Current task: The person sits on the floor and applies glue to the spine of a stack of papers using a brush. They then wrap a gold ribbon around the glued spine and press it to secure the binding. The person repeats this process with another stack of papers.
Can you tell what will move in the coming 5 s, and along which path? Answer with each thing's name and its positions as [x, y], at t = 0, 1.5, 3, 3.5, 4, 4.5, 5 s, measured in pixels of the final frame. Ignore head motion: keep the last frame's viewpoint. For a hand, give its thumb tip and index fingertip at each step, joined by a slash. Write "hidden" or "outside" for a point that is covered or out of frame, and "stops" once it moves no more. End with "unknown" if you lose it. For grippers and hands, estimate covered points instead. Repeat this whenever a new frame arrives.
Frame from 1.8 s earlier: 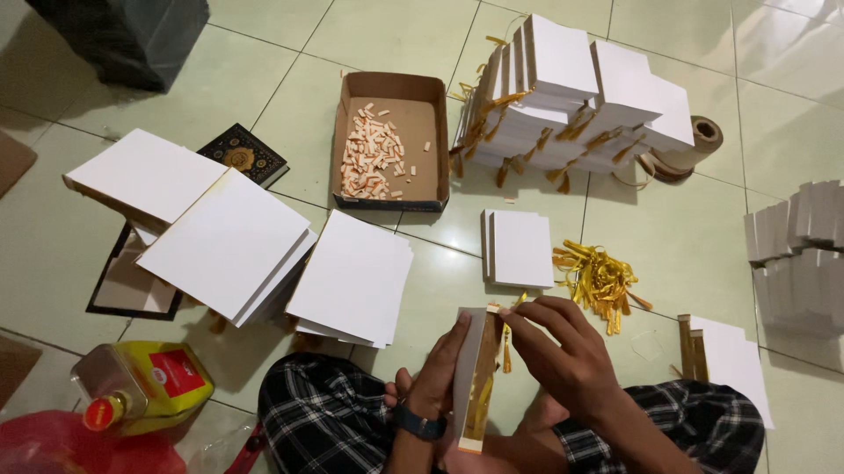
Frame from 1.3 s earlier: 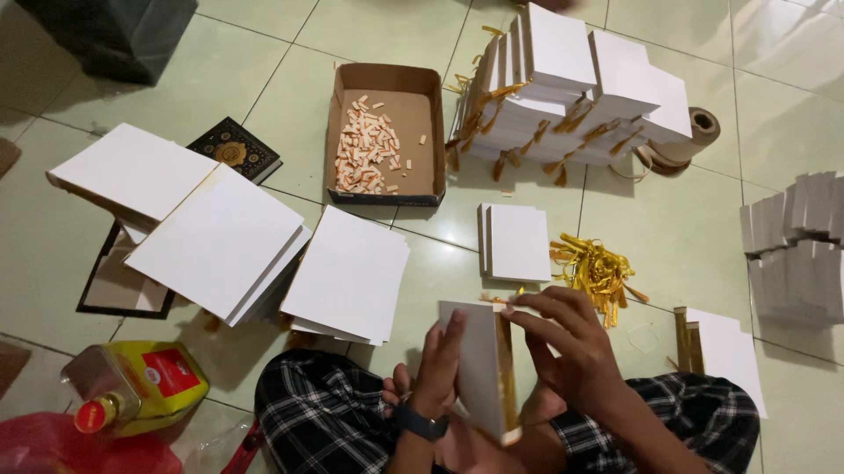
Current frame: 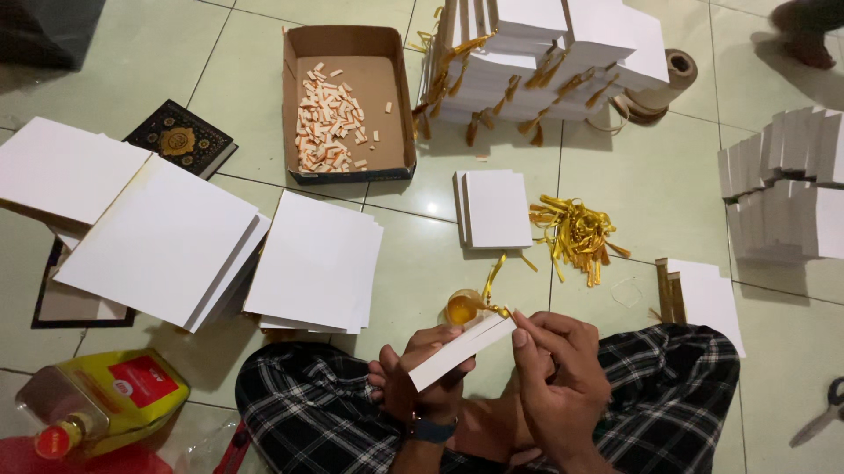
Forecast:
white book block with glued spine and gold ribbon: [460, 350] [475, 360] [487, 348] [485, 354] stops
left hand: [473, 376]/[385, 362] [490, 395]/[427, 357] [499, 370]/[475, 350] [496, 373]/[443, 365] [497, 371]/[443, 360] [500, 369]/[459, 343] [499, 371]/[408, 367]
right hand: [522, 340]/[521, 319] [524, 345]/[512, 308] [530, 328]/[518, 297] [527, 332]/[515, 301] [524, 332]/[516, 299] [524, 334]/[527, 300] [519, 334]/[519, 305]

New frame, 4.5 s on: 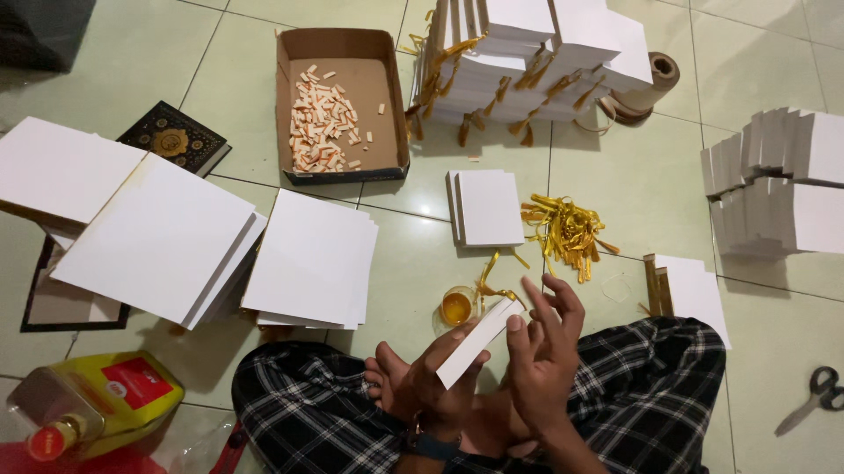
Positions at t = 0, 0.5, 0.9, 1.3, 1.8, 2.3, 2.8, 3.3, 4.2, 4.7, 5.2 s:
white book block with glued spine and gold ribbon: [477, 342] [475, 345] [479, 348] [474, 343] [470, 338] [472, 329] [451, 317] [474, 310] [839, 281] [715, 316] [717, 320]
left hand: [496, 362]/[455, 339] [494, 365]/[404, 364] [488, 372]/[403, 362] [484, 364]/[401, 365] [487, 357]/[417, 360] [478, 346]/[432, 341] [403, 317]/[417, 354] [433, 320]/[430, 327] [580, 379]/[574, 369] [548, 369]/[547, 363] [553, 366]/[550, 364]
right hand: [519, 326]/[521, 294] [514, 326]/[513, 299] [517, 326]/[512, 298] [513, 326]/[509, 295] [509, 320]/[507, 291] [512, 315]/[524, 281] [542, 354]/[528, 343] [485, 372]/[502, 337] outside [765, 301]/[742, 311] [776, 285]/[811, 276]

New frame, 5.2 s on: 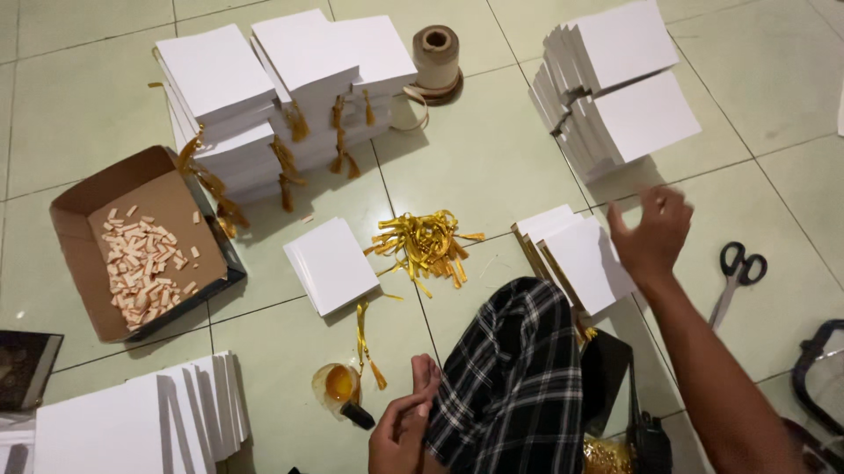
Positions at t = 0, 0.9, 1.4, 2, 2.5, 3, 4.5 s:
white book block with tan spine: [335, 265] [335, 265] [317, 274] [350, 454] [349, 452] outside outside
left hand: [425, 412]/[429, 406] [428, 412]/[431, 405] [329, 409]/[359, 379] [270, 437]/[332, 407] outside [303, 445]/[319, 457] [278, 434]/[299, 467]
right hand: [615, 213]/[637, 191] [375, 298]/[349, 259] [366, 307]/[345, 284] outside/[372, 455] outside/[364, 461] outside/[364, 472] [386, 328]/[387, 320]

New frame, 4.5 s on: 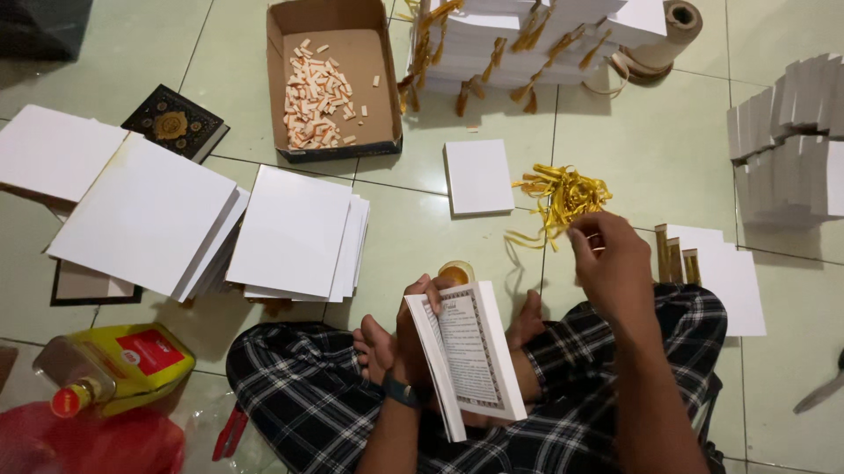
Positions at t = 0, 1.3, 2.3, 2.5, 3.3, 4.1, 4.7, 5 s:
white book block with tan spine: [464, 355] [468, 356] [433, 309] [437, 308] [456, 298] [447, 305] [500, 330] [553, 293]
gold ribbon with tassel: [530, 240] [449, 305] [449, 379] [451, 379] [453, 382] [448, 387] [439, 282] [461, 297]
left hand: [424, 287]/[434, 322] [390, 308]/[406, 326] [384, 280]/[401, 299] [389, 282]/[400, 301] [387, 280]/[416, 266] [389, 277]/[421, 282] [409, 272]/[448, 260] [486, 327]/[482, 280]
right hand: [576, 241]/[575, 236] [483, 369]/[481, 358] [461, 415]/[461, 397] [459, 406]/[461, 394] [454, 403]/[457, 394] [449, 413]/[454, 397] [525, 332]/[523, 314] [576, 324]/[583, 303]

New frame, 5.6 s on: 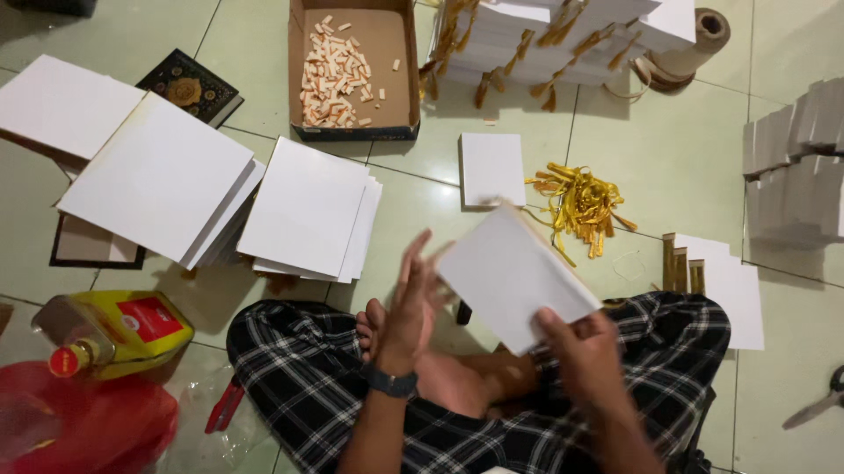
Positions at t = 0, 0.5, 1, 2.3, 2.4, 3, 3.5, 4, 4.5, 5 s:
white book block with tan spine: [514, 276] [423, 244] [436, 247] [421, 243] [420, 244] [425, 247] [420, 248] [413, 255] [434, 280] [441, 281]
gold ribbon with tassel: [487, 294] [500, 299] [494, 260] [476, 240] [472, 242] [477, 247] [475, 284] [472, 321] [470, 360] [471, 388]
black-handled glue brush: [464, 312] [464, 312] [478, 301] [464, 267] [464, 269] [471, 280] [500, 279] [518, 278] [543, 284] [481, 323]
left hand: [418, 274]/[431, 242] [411, 258]/[418, 254] [423, 241]/[439, 246] [404, 241]/[428, 246] [405, 240]/[429, 246] [408, 242]/[433, 247] [403, 248]/[424, 253] [401, 257]/[415, 276] [416, 283]/[414, 285] [417, 282]/[411, 281]
right hand: [543, 325]/[547, 324] [474, 331]/[493, 322] [466, 327]/[478, 316] [475, 299]/[467, 284] [478, 299]/[470, 285] [486, 272]/[485, 280] [528, 268]/[511, 279] [546, 267]/[527, 276] [572, 291]/[565, 272] [518, 332]/[507, 299]

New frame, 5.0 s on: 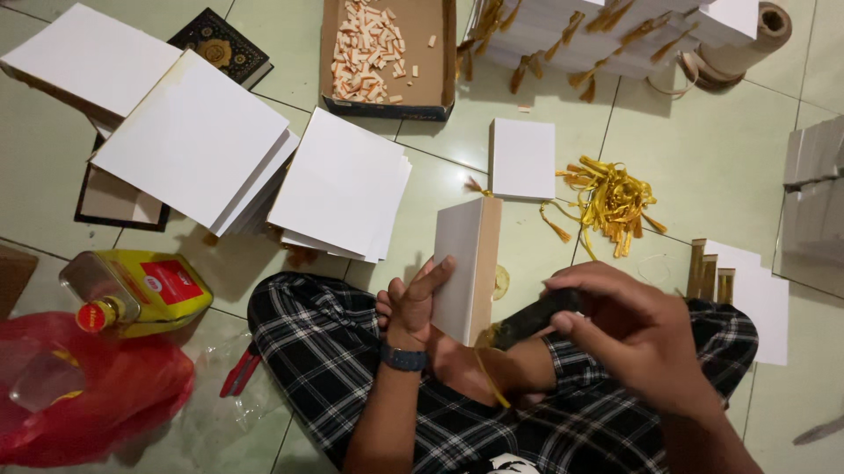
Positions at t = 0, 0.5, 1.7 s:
white book block with tan spine: [467, 270] [471, 277] [488, 300]
gold ribbon with tassel: [491, 379] [487, 387] [475, 415]
black-handled glue brush: [530, 320] [517, 321] [553, 291]
left hand: [445, 269]/[434, 267] [449, 271]/[445, 269] [473, 285]/[484, 271]
right hand: [558, 330]/[550, 296] [540, 334]/[543, 295] [565, 295]/[577, 264]

